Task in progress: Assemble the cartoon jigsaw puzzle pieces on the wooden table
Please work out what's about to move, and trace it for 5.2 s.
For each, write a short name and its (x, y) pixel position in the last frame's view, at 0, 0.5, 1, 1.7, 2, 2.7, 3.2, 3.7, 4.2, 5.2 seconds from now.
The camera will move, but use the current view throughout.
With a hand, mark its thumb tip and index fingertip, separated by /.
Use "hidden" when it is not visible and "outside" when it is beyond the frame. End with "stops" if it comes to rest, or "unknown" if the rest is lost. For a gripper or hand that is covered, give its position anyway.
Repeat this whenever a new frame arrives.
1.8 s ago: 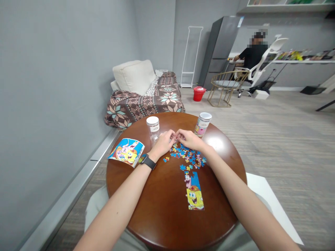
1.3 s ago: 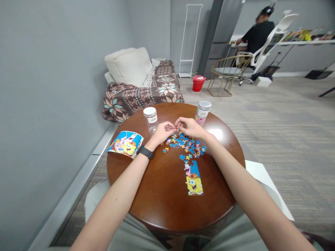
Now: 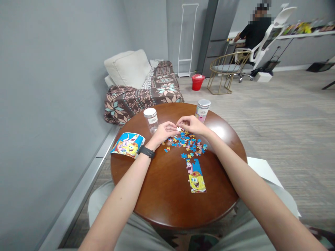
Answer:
small white-backed jigsaw piece: (179, 129) (178, 127) (178, 128) (177, 126) (177, 126) (176, 128) (176, 128) (175, 126) (173, 125) (174, 131)
left hand: (180, 133)/(175, 128) (181, 134)/(175, 129) (180, 133)/(176, 128) (178, 130)/(175, 127) (177, 129)/(176, 126) (177, 129)/(175, 129) (177, 127)/(175, 129) (177, 126)/(174, 125) (176, 125)/(170, 123) (173, 133)/(172, 131)
right hand: (179, 126)/(176, 126) (178, 128)/(176, 127) (179, 124)/(177, 126) (179, 123)/(181, 132) (176, 128)/(181, 134) (176, 131)/(180, 136) (176, 131)/(181, 137) (181, 125)/(180, 131) stops

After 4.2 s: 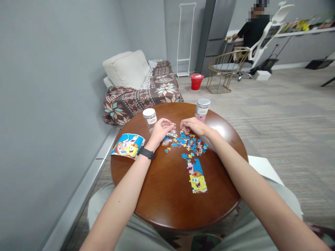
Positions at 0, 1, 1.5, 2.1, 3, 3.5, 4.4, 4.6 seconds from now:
small white-backed jigsaw piece: (173, 125) (174, 131) (175, 132) hidden hidden hidden hidden hidden
left hand: (176, 125)/(170, 124) (173, 133)/(172, 132) (175, 136)/(175, 137) (180, 148)/(178, 144) (177, 144)/(177, 143) (178, 144)/(180, 143) (174, 135)/(177, 131) (175, 136)/(179, 133)

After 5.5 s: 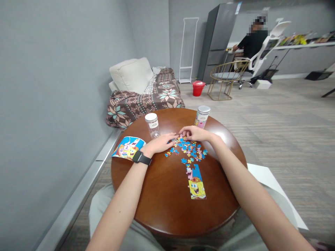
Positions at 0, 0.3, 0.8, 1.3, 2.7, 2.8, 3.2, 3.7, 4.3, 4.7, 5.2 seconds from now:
cartoon puzzle reference picture sheet: (129, 148) (129, 148) (129, 148) (129, 148) (157, 168) (157, 168) (154, 170) (155, 170) (157, 172) (155, 172) (153, 172)
left hand: (177, 142)/(180, 137) (185, 149)/(186, 139) (202, 164)/(206, 162) (188, 153)/(191, 154) (174, 181)/(169, 166) (173, 184)/(168, 167) (174, 193)/(175, 177) (173, 146)/(166, 148) (172, 142)/(165, 147) (171, 141)/(165, 144) (170, 152)/(166, 148)
right hand: (185, 140)/(179, 135) (185, 137)/(181, 136) (186, 130)/(183, 133) (185, 132)/(182, 135) (183, 134)/(181, 134) (183, 133)/(181, 134) (183, 134)/(180, 134) (183, 133)/(181, 134) (183, 134)/(181, 135) (179, 141)/(181, 137) (181, 144)/(181, 136)

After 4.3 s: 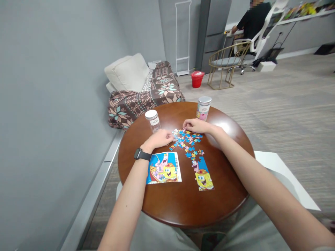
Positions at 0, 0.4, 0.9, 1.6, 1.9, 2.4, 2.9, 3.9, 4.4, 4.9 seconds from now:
left hand: (174, 137)/(168, 142) (174, 137)/(167, 140) (173, 147)/(170, 144) (171, 158)/(167, 155) (169, 159)/(163, 154) (168, 158)/(162, 150) (169, 157)/(161, 148) stops
right hand: (185, 128)/(184, 129) (182, 136)/(184, 131) (184, 138)/(183, 131) (183, 137)/(183, 131) (183, 136)/(183, 130) (181, 135)/(183, 131) (183, 132)/(184, 131) (184, 138)/(185, 134) (185, 138)/(188, 134) (184, 135)/(183, 133)

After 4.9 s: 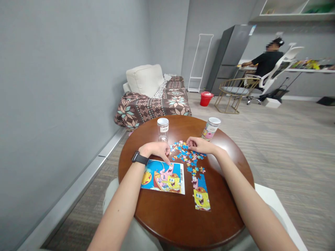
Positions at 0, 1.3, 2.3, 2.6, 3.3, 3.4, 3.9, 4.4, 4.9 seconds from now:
left hand: (170, 169)/(164, 156) (170, 170)/(163, 159) (187, 159)/(174, 153) (192, 170)/(180, 161) (191, 169)/(180, 161) (191, 169)/(180, 162) (177, 166)/(169, 155) (177, 169)/(168, 158) (178, 169)/(169, 158)
right hand: (188, 148)/(187, 146) (189, 148)/(191, 148) (187, 151)/(193, 147) (188, 147)/(199, 151) (193, 169)/(200, 167) (192, 166)/(200, 165) (199, 169)/(202, 168) (191, 165)/(200, 164) (187, 165)/(196, 163)

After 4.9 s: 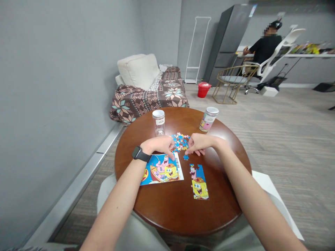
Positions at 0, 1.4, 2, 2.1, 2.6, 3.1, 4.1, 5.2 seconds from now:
left hand: (176, 161)/(167, 151) (174, 157)/(167, 149) (174, 155)/(176, 154) (174, 155)/(175, 153) (171, 159)/(166, 151) stops
right hand: (184, 156)/(194, 154) (181, 141)/(189, 144) (182, 140)/(188, 145) (182, 140)/(188, 145) (185, 134)/(188, 139) (181, 140)/(179, 137) (186, 135)/(181, 132) (184, 136)/(182, 135)

